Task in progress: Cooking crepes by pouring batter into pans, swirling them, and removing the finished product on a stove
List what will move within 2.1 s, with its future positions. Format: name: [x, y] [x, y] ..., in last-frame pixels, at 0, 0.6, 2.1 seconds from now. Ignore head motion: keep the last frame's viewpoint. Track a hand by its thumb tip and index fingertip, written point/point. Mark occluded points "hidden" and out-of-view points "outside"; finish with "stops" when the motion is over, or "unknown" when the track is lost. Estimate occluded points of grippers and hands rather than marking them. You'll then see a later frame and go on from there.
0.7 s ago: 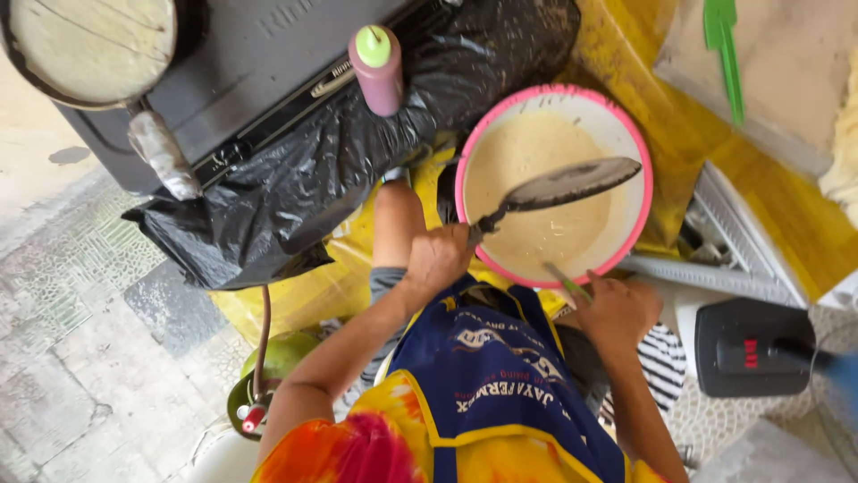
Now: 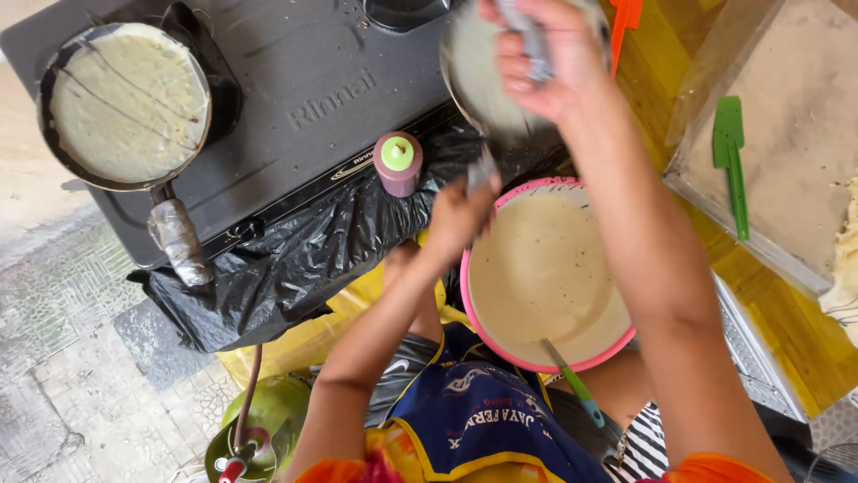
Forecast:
frying pan with wrapped handle: [507, 74] outside outside
frying pan with grey handle and crepe: [523, 27] [833, 165] hidden
left hand: [496, 180]/[488, 204] [448, 48]/[462, 58] [575, 302]/[571, 304]
right hand: [517, 5]/[486, 17] [837, 290]/[802, 256] [835, 155]/[857, 136]

